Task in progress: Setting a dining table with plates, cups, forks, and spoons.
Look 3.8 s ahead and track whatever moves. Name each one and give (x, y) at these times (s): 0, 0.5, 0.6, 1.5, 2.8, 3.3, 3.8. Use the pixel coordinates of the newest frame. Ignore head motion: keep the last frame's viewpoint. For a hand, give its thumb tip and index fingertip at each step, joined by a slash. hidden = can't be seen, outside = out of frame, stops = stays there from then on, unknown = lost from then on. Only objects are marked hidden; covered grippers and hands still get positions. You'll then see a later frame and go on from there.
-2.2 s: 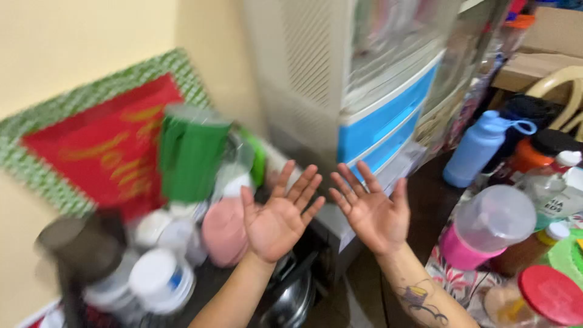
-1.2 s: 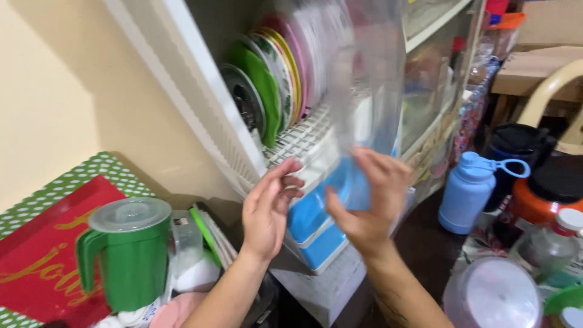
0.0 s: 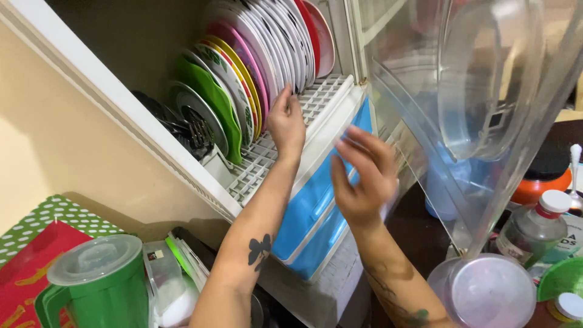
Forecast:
white plate with black swirls: hidden hidden hidden hidden hidden (286, 38) (320, 64)
left hand: (295, 96)/(287, 83) (295, 92)/(288, 80) (296, 95)/(295, 88) (298, 103)/(290, 84) (298, 106)/(284, 84) (316, 108)/(290, 86) (302, 113)/(278, 106)
right hand: (336, 153)/(341, 145) (286, 76)/(293, 61) (286, 77)/(296, 62) (289, 90)/(305, 75) (289, 76)/(290, 69) (302, 69)/(312, 66) (340, 104)/(354, 97)

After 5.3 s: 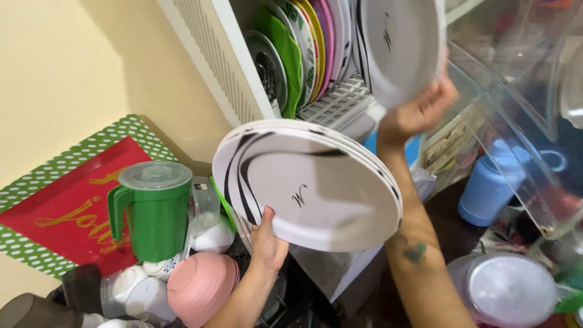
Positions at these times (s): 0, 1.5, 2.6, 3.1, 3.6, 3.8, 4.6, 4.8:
white plate with black swirls: (401, 44) (265, 313) outside hidden hidden hidden outside outside
white plate with black swirls: (307, 189) (267, 281) outside hidden hidden hidden outside outside
left hand: (268, 210)/(275, 198) outside/(207, 319) unknown
right hand: (432, 86)/(434, 76) outside/(356, 327) unknown

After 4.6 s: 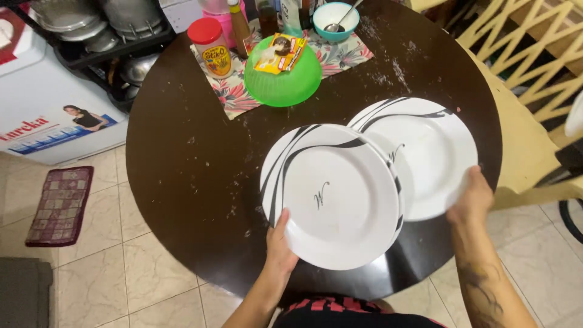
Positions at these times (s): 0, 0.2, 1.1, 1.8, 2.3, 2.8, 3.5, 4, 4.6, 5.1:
white plate with black swirls: (413, 159) (404, 135) (409, 74) (387, 54) (373, 43) stops
white plate with black swirls: (331, 197) (343, 185) (381, 151) (394, 124) (413, 112) (414, 116) (413, 104) stops
white plate with black swirls: hidden hidden hidden hidden hidden (391, 144) (377, 154) (383, 182) (371, 183) (384, 188)
white plate with black swirls: hidden hidden hidden hidden hidden hidden hidden (330, 211) (284, 250) (291, 230)
left hand: (287, 212)/(297, 207) (316, 203)/(319, 197) (390, 163)/(388, 162) (403, 127)/(399, 125) (415, 105)/(405, 115) (389, 147)/(381, 151) (372, 172)/(363, 173) (338, 229)/(333, 229) (295, 297)/(288, 292) (291, 277)/(278, 277)
right hand: (476, 166)/(464, 162) (460, 141)/(449, 137) (457, 74)/(450, 74) (435, 36)/(427, 44) (457, 75)/(456, 73) (461, 81)/(460, 83) (447, 104)/(443, 106) (422, 160)/(418, 161) (408, 167)/(407, 167) (351, 206)/(349, 208)

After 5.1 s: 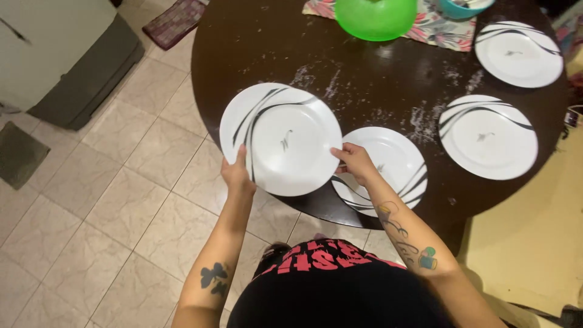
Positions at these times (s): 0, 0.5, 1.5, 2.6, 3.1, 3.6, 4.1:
white plate with black swirls: (487, 138) (487, 138) (487, 138) (475, 132) (475, 152) (476, 161) (466, 168)
white plate with black swirls: (380, 171) (380, 171) (380, 171) (370, 166) (371, 168) (401, 163) (401, 163)
white plate with black swirls: (281, 139) (282, 130) (276, 133) (259, 127) stops
white plate with black swirls: hidden (190, 101) (223, 60) (240, 47) stops
left hand: (241, 146)/(235, 142) (160, 112)/(163, 110) (197, 75)/(193, 68) (375, 202)/(389, 170) (372, 205)/(385, 173) (477, 182)/(489, 158) (521, 158)/(521, 136)
right hand: (332, 149)/(331, 152) (308, 140)/(306, 142) (291, 145)/(297, 154) (437, 163)/(455, 151) (438, 183)/(452, 173) (498, 140)/(508, 133) (519, 105)/(531, 88)

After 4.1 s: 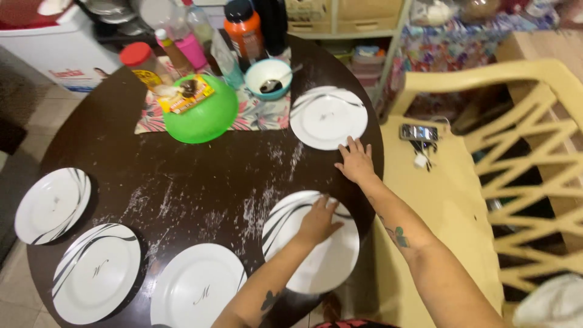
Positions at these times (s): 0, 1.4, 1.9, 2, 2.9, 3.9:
white plate with black swirls: (311, 241) (316, 211) (316, 211) (316, 211) hidden hidden
left hand: (342, 225)/(336, 201) (157, 268)/(207, 233) outside outside outside outside
right hand: (335, 164)/(340, 145) (285, 191)/(244, 204) (36, 301)/outside outside outside outside

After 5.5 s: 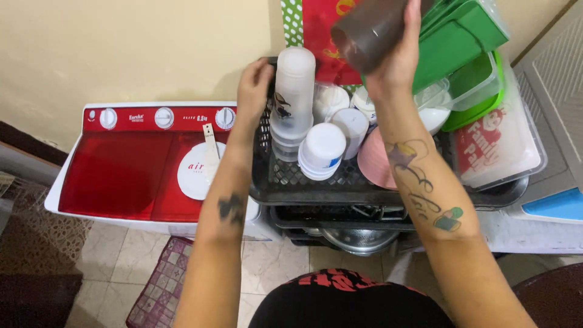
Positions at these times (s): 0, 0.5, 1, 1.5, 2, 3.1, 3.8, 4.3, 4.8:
dark gray plastic cup: (372, 32) (382, 62) (412, 63) (422, 77) (454, 151) outside outside outside outside
dark gray plastic cup: (269, 73) (258, 14) (337, 37) (357, 49) (390, 106) outside outside outside outside
dark cup nested in a clear cup: hidden hidden (274, 80) (278, 76) (296, 75) outside outside outside outside
left hand: (268, 70)/(259, 58) (269, 26)/(243, 13) (289, 51)/(273, 13) (273, 92)/(278, 53) (275, 120)/(262, 90) outside outside outside outside
right hand: (418, 10)/outside (424, 46)/(377, 37) (458, 62)/(407, 34) (480, 68)/(416, 40) (520, 154)/(458, 117) outside outside unknown

